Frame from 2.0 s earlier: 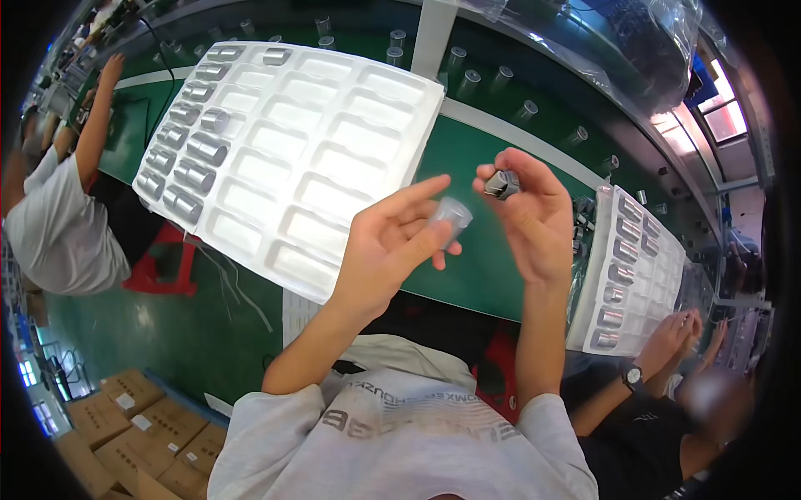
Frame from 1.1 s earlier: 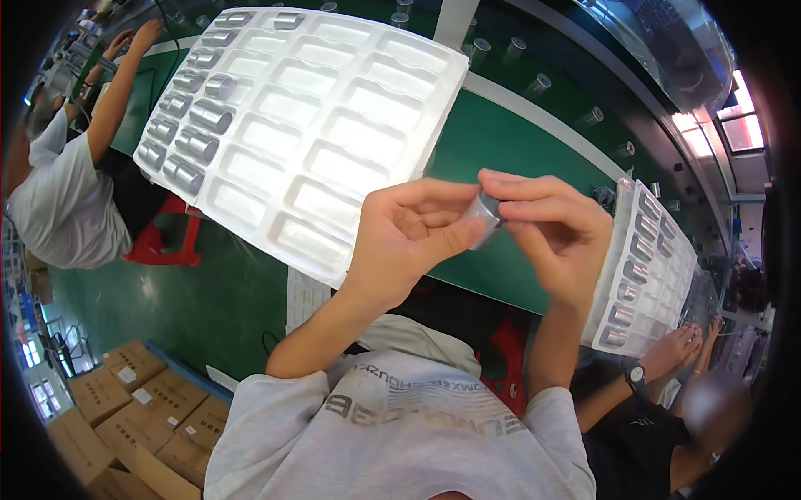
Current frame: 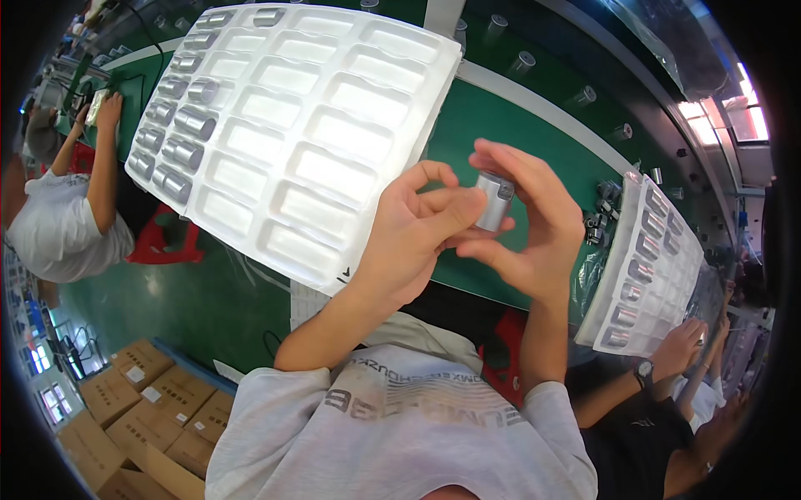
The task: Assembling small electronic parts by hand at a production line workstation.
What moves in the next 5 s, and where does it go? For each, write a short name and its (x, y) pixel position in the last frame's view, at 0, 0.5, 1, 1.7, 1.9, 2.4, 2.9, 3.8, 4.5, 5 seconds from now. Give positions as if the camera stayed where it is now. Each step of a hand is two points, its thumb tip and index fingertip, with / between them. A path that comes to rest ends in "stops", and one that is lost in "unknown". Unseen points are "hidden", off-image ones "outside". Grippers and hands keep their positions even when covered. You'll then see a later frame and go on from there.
silver metal sleeve: (491, 205) (488, 213) (515, 177) hidden hidden hidden hidden hidden hidden hidden
dark gray electronic insert: (504, 189) (499, 197) (528, 162) hidden hidden hidden hidden hidden hidden hidden
silver metal sleeve: (203, 91) (203, 91) (203, 91) (219, 117) (225, 126) (242, 150) (458, 270) (503, 233) (503, 236) (502, 220)
dark gray electronic insert: hidden hidden hidden hidden hidden hidden hidden (536, 231) (529, 233) (519, 214)
left hand: (477, 197)/(461, 183) (470, 192)/(460, 187) (460, 206)/(474, 180) (191, 91)/(187, 76) (182, 101)/(177, 84) (260, 174)/(213, 113) (456, 295)/(450, 218) (496, 236)/(501, 210) (501, 248)/(504, 218) (488, 224)/(490, 205)
right hand: (477, 214)/(491, 165) (484, 211)/(498, 175) (509, 194)/(530, 135) (573, 50)/(585, 35) (546, 60)/(556, 44) (647, 133)/(648, 130) (601, 197)/(610, 181) (538, 249)/(548, 228) (529, 248)/(539, 233) (522, 228)/(528, 212)

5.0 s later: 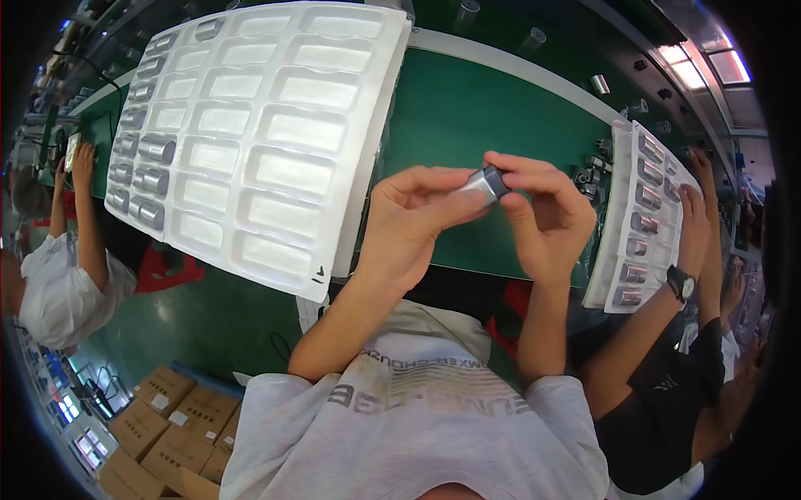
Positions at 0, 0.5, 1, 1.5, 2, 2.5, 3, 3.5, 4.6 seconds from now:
silver metal sleeve: (481, 190) (499, 180) hidden hidden hidden hidden hidden hidden hidden
dark gray electronic insert: (497, 181) (556, 75) (576, 32) hidden hidden hidden hidden hidden hidden
silver metal sleeve: (164, 150) (164, 150) (164, 150) (199, 167) (256, 194) (432, 254) (478, 171) (478, 186) (491, 205)
dark gray electronic insert: hidden hidden hidden hidden hidden (572, 191) (516, 179) (548, 189) (524, 200)
dark gray electronic insert: hidden hidden hidden (554, 180) (554, 180) (554, 180) (507, 153) stops
left hand: (466, 197)/(464, 176) (493, 197)/(488, 177) (345, 287)/(373, 308) (144, 172)/(154, 141) (273, 210)/(249, 158) (449, 275)/(451, 228) (474, 193)/(495, 159) (483, 202)/(480, 164) (472, 193)/(483, 191)
right hand: (503, 196)/(507, 177) (489, 194)/(508, 167) (567, 37)/(569, 23) (605, 119)/(608, 105) (557, 200)/(568, 169) (576, 198)/(587, 180) (524, 181)/(520, 162) (551, 198)/(552, 174) (524, 222)/(537, 191)

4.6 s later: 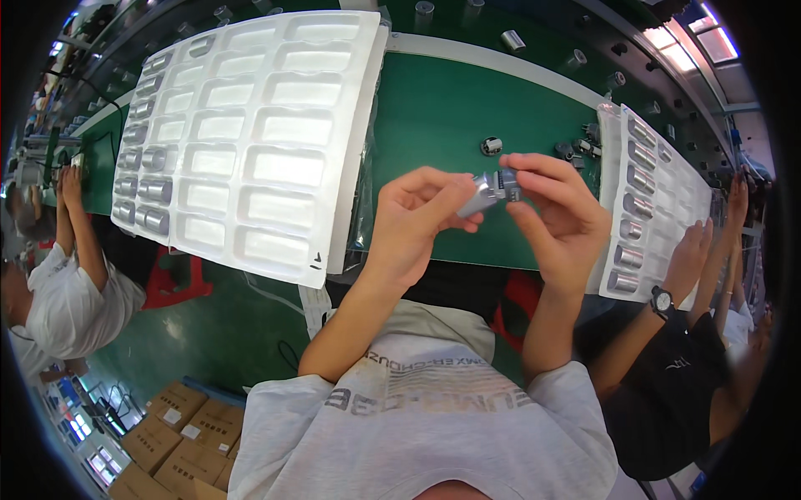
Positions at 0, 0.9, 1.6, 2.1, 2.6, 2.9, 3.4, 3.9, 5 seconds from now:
silver metal sleeve: (479, 195) (477, 201) (485, 199) (498, 192) (529, 16) hidden hidden hidden hidden
dark gray electronic insert: (508, 185) (499, 195) (504, 190) (511, 188) (536, 14) (519, 13) hidden hidden hidden
silver metal sleeve: (146, 187) (146, 187) (146, 187) (146, 187) (146, 187) (146, 187) (146, 187) hidden (452, 182)
left hand: (458, 184)/(470, 181) (465, 195)/(472, 182) (470, 191)/(479, 184) (485, 188)/(490, 179) (457, 249)/(455, 176) (242, 223)/(228, 194) (142, 203)/(133, 193) (145, 198)/(132, 183) (461, 209)/(453, 145)
right hand: (511, 207)/(519, 174) (507, 214)/(514, 195) (509, 208)/(517, 190) (500, 192)/(509, 162) (521, 20)/(524, 2) (510, 19)/(507, 0) outside outside (518, 168)/(515, 128)

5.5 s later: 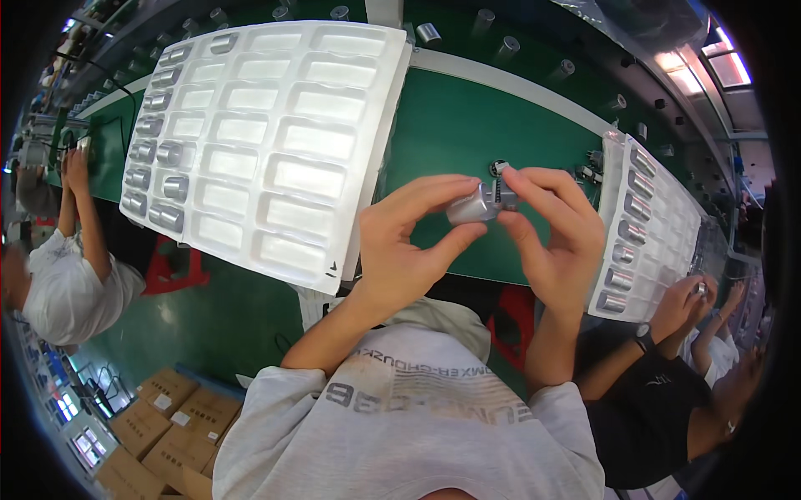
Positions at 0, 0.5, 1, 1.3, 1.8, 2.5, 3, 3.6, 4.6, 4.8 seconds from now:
silver metal sleeve: (469, 206) (478, 219) (481, 214) (484, 214) (480, 211) (481, 204) (487, 211) (492, 205) hidden hidden
left hand: (469, 228)/(471, 182) (472, 225)/(473, 194) (474, 221)/(475, 195) (471, 215)/(472, 189) (463, 207)/(469, 191) (475, 221)/(477, 199) (479, 228)/(483, 207) (489, 215)/(488, 192) (170, 206)/(164, 191) (158, 219)/(153, 206)
right hand: (497, 217)/(508, 173) (499, 215)/(492, 180) (494, 211)/(497, 183) (488, 212)/(494, 175) (475, 213)/(488, 174) (495, 221)/(503, 176) (492, 223)/(501, 200) (485, 203)/(500, 183) (533, 15)/(533, 10) outside

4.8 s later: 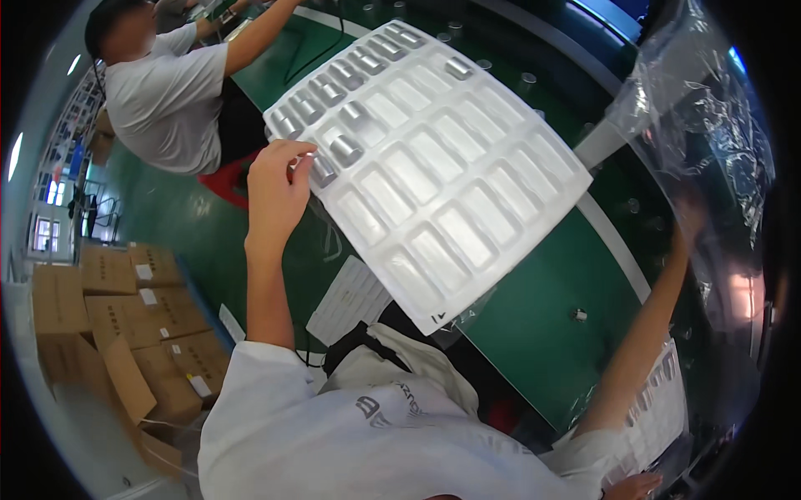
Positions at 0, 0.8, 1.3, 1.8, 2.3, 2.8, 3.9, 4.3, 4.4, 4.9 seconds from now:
silver metal sleeve: (345, 150) (502, 227) (546, 293) (556, 309) (558, 332) (562, 344) (555, 366) (569, 357) (572, 355) (577, 320)
dark gray electronic insert: hidden (582, 295) (583, 309) (577, 325) (579, 340) (580, 347) (566, 383) (565, 377) (567, 374) hidden
left hand: (311, 158)/(315, 145) (494, 233)/(505, 195) (538, 301)/(552, 264) (547, 316)/(562, 279) (543, 346)/(564, 315) (544, 355)/(564, 333) (548, 364)/(565, 351) (561, 394)/(596, 322) (562, 398)/(599, 322) (573, 338)/(586, 285)
right hand: (679, 189)/(681, 179) (577, 305)/(593, 272) (586, 326)/(599, 293) (561, 337)/(592, 320) (576, 347)/(588, 331) (578, 356)/(589, 342) (564, 382)/(578, 371) (564, 386)/(588, 323) (564, 381)/(592, 323) (566, 335)/(595, 308)

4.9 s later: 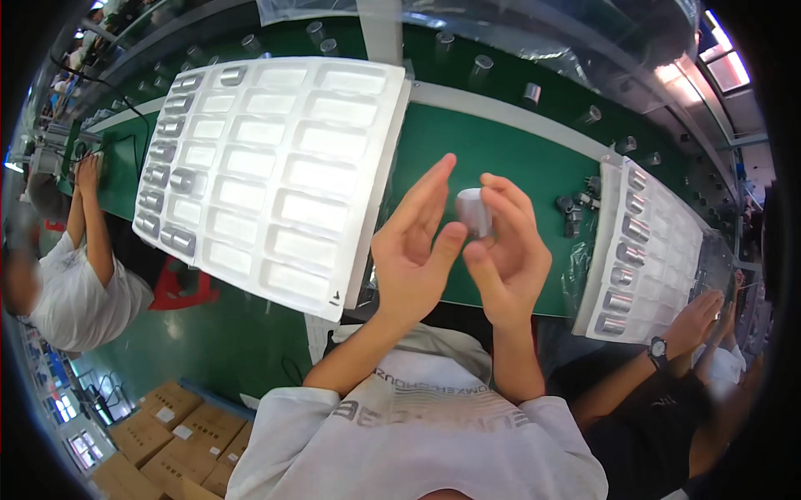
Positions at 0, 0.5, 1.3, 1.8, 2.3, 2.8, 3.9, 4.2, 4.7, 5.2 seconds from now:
silver metal sleeve: (185, 242) (185, 242) (185, 242) (185, 242) (185, 242) (183, 246) (412, 248) (417, 245) (449, 256) (447, 265)
dark gray electronic insert: hidden hidden hidden hidden hidden hidden (501, 206) (498, 222) (476, 246) (467, 259)
left hand: (471, 236)/(457, 170) (276, 249)/(273, 207) (215, 251)/(218, 237) (196, 287)/(196, 273) (185, 286)/(184, 272) (177, 236)/(164, 224) (394, 243)/(417, 219) (434, 262)/(422, 205) (444, 265)/(464, 224) (437, 263)/(464, 235)
right hand: (471, 235)/(487, 185) (519, 60)/(521, 52) (579, 40)/(578, 39) (591, 49)/(588, 47) (592, 60)/(595, 53) (533, 154)/(528, 134) (510, 225)/(516, 188) (501, 238)/(505, 205) (488, 257)/(494, 237) (482, 276)/(481, 271)

